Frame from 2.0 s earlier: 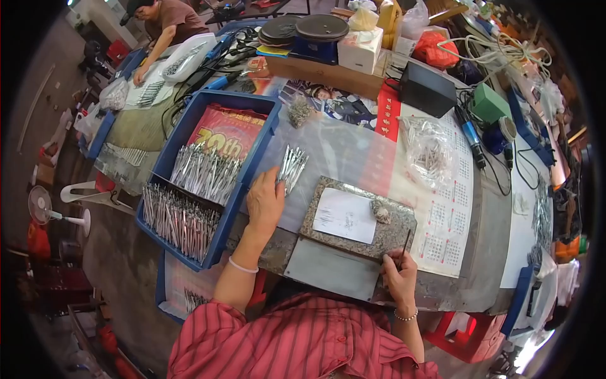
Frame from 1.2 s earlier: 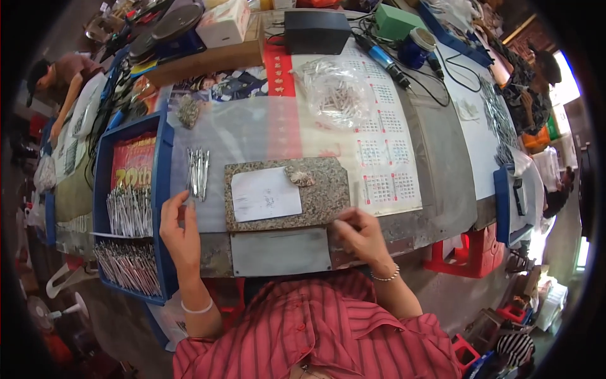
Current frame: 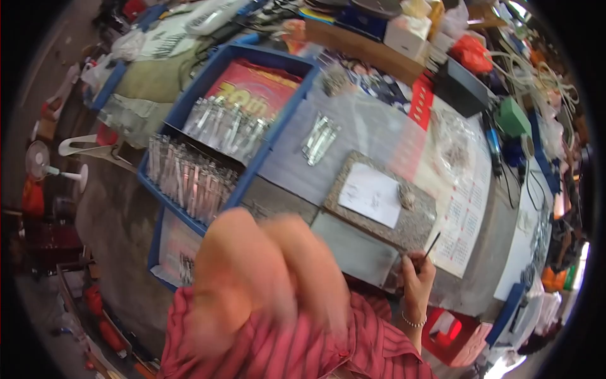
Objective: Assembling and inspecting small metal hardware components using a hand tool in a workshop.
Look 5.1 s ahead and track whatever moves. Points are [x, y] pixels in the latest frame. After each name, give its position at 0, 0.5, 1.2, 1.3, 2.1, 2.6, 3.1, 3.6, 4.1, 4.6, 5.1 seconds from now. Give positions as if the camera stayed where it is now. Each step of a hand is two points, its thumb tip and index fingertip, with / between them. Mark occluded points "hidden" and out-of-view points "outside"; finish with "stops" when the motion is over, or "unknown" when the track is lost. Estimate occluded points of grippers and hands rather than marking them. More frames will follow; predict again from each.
dark-handled screwdriver-like tool: [421, 261] [409, 264] [371, 265] [370, 266] [363, 278] [443, 246] [456, 152] [461, 221] [415, 264] [405, 277] [396, 282]
slim silver metal component: hidden hidden hidden hidden hidden [191, 147] [266, 243] [322, 239] [362, 258] [362, 253] [361, 258]
small white strip: hidden hidden hidden hidden hidden hidden hidden hidden [393, 262] [376, 260] [371, 257]
left hand: [195, 307]/[258, 285] [178, 195]/[162, 184] [193, 150]/[195, 141] [200, 142]/[202, 134] [214, 121]/[208, 120] [188, 143]/[184, 137] [266, 240]/[263, 232] [313, 248]/[308, 239] [365, 258]/[368, 254] [366, 259]/[364, 257] [352, 235]/[363, 241]
right hand: [405, 259]/[406, 259] [394, 262]/[396, 263] [354, 269]/[357, 266] [353, 269]/[356, 266] [350, 281]/[352, 276] [423, 246]/[422, 242] [452, 158]/[455, 160] [443, 219]/[447, 220] [389, 266]/[396, 260] [383, 268]/[388, 259] [376, 268]/[380, 258]

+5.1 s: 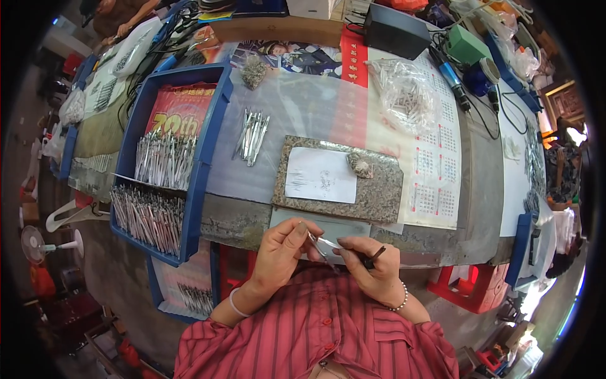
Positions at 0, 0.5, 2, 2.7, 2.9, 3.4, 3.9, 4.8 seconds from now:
dark-handled screwdriver-like tool: [367, 262] [354, 269] [344, 270] [380, 209] [368, 203] [354, 186] [342, 199] [313, 190]
slim silver metal component: [320, 248] [319, 245] [316, 234] [323, 183] [326, 185] [317, 188] [315, 189] hidden
small white strip: [330, 244] [321, 243] [316, 233] [327, 183] [328, 185] [319, 188] hidden hidden
left hand: [301, 227]/[318, 228] [302, 231]/[316, 226] [305, 225]/[315, 222] [301, 185]/[299, 179] [304, 185]/[303, 180] [301, 194]/[303, 186] [302, 195]/[303, 187] [290, 192]/[290, 183]
right hand: [342, 253]/[341, 242] [336, 253]/[332, 246] [340, 255]/[325, 236] [361, 207]/[358, 189] [366, 196]/[352, 187] [339, 181]/[335, 174] [323, 197]/[327, 185] [293, 191]/[299, 185]

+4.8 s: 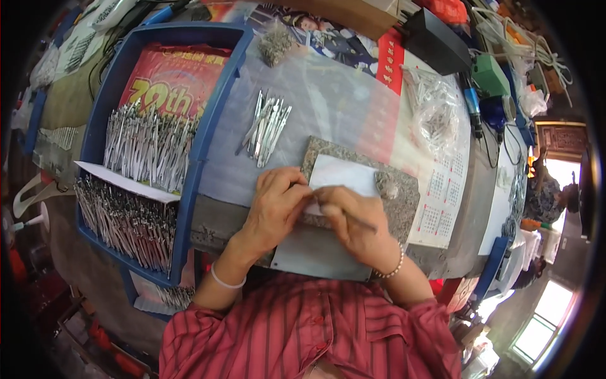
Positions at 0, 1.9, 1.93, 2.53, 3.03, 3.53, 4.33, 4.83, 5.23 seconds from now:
dark-handled screwdriver-like tool: [345, 213] [412, 235] [411, 236] [405, 239] [393, 246] [409, 204] [421, 217] [429, 226] [430, 248]
speckled granite slab: [359, 189] [359, 189] [359, 189] [359, 189] [359, 189] [354, 191] [350, 187] [356, 194] [359, 202]
white paper with scribbles: [343, 180] [343, 180] [343, 180] [343, 180] [343, 180] [338, 185] [335, 182] [339, 185] [341, 194]
slim silver metal component: hidden [340, 201] [340, 201] [338, 197] [255, 130] hidden hidden hidden hidden
left hand: [304, 202]/[308, 193] [305, 198]/[306, 192] [305, 198]/[305, 193] [301, 194]/[302, 190] [242, 150]/[236, 148] [299, 193]/[290, 172] [313, 191]/[297, 155] [315, 183]/[298, 153] [326, 184]/[307, 155]
right hand: [320, 211]/[328, 205] [408, 225]/[385, 225] [409, 225]/[386, 227] [402, 228]/[384, 225] [381, 242]/[376, 242] [392, 210]/[405, 193] [408, 214]/[418, 199] [420, 215]/[413, 202] [418, 237]/[418, 216]

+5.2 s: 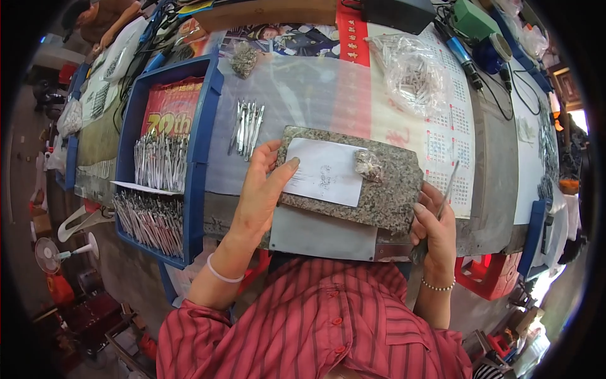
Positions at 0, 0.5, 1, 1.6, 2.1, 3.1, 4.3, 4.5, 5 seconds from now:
dark-handled screwdriver-like tool: [437, 218] [419, 246] [409, 238] [432, 243] [420, 264] [401, 292] [409, 95] [422, 91] [397, 148]
speckled granite slab: [347, 178] [340, 207] [330, 220] stops
white paper with scribbles: [323, 171] [319, 202] [309, 219] stops
small packet of metal bits: [368, 165] [365, 203] [349, 210] stops
clear plastic bag of white strips: [411, 74] [411, 74] [411, 74] [411, 74] [411, 74] [411, 74] [411, 74] [415, 69] [416, 104]
slim silver metal component: hidden hidden hidden hidden hidden hidden [289, 274] [279, 275] [303, 260]
left hand: [294, 162]/[283, 142] [299, 198]/[283, 172] [286, 231]/[266, 199] [252, 228]/[244, 208] [247, 239]/[249, 229] [163, 158]/[159, 156] [282, 288]/[282, 282] [273, 284]/[274, 278] [291, 272]/[293, 264]
right hand: [417, 206]/[419, 185] [399, 240]/[409, 218] [390, 238]/[397, 216] [426, 236]/[418, 225] [412, 259]/[395, 265] [385, 293]/[371, 295] [408, 102]/[412, 101] [421, 99]/[424, 100] [395, 147]/[403, 147]

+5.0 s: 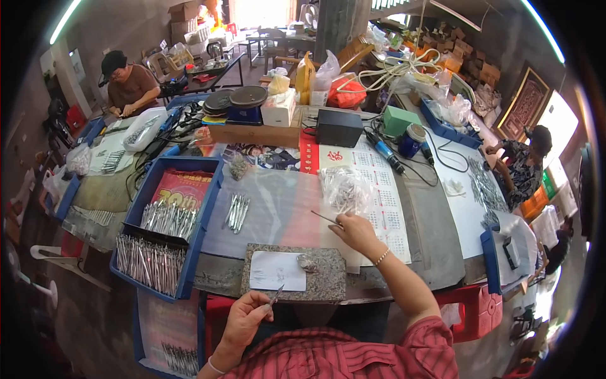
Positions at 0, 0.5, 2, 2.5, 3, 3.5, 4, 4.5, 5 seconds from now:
dark-handled screwdriver-like tool: [339, 225] [340, 195] [338, 307] [346, 310] [328, 316] [315, 333] [306, 333] [322, 291] [313, 301]
slim silver metal component: [275, 297] [272, 307] [300, 308] [301, 313] [296, 310] [289, 309] [284, 310] [285, 287] [281, 288]
small white strip: hidden hidden [315, 308] [311, 308] [300, 307] [291, 309] [284, 310] [288, 287] [283, 288]
left hand: [266, 307]/[267, 301] [264, 315]/[263, 309] [304, 307]/[306, 305] [299, 308]/[302, 303] [283, 298]/[297, 300] [281, 301]/[294, 302] [278, 311]/[279, 304] [271, 291]/[268, 283] [261, 290]/[260, 283]
right hand: [337, 224]/[343, 224] [341, 201]/[345, 199] [323, 312]/[323, 303] [321, 313]/[320, 306] [311, 314]/[307, 305] [301, 325]/[295, 312] [307, 321]/[294, 309] [308, 290]/[302, 280] [279, 300]/[279, 283]

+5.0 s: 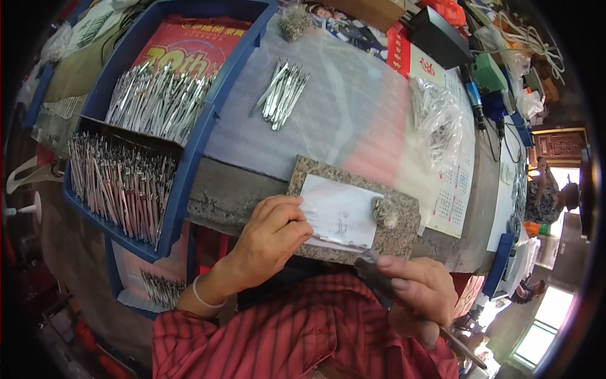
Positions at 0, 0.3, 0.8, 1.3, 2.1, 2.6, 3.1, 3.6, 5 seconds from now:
dark-handled screwdriver-like tool: [417, 311] [372, 258] [354, 255] [409, 259] [383, 269] [432, 256] [410, 262] [405, 266] [399, 222]
slim silver metal component: [337, 244] [317, 236] [323, 237] [329, 239] [322, 235] [289, 165] [258, 100] hidden hidden
small white strip: [341, 244] [339, 243] [336, 242] [333, 240] [325, 236] hidden hidden hidden hidden
left hand: [301, 238]/[305, 229] [304, 236]/[306, 229] [301, 237]/[304, 231] [298, 235]/[302, 228] [299, 233]/[302, 228] [280, 219]/[278, 217] [244, 110]/[240, 112] [299, 173]/[307, 161] [306, 260]/[314, 242]
right hand: [351, 284]/[359, 259] [336, 258]/[335, 242] [320, 254]/[326, 238] [398, 253]/[372, 245] [367, 280]/[371, 258] [434, 249]/[414, 251] [391, 260]/[388, 259] [385, 263]/[383, 261] [383, 230]/[396, 205]

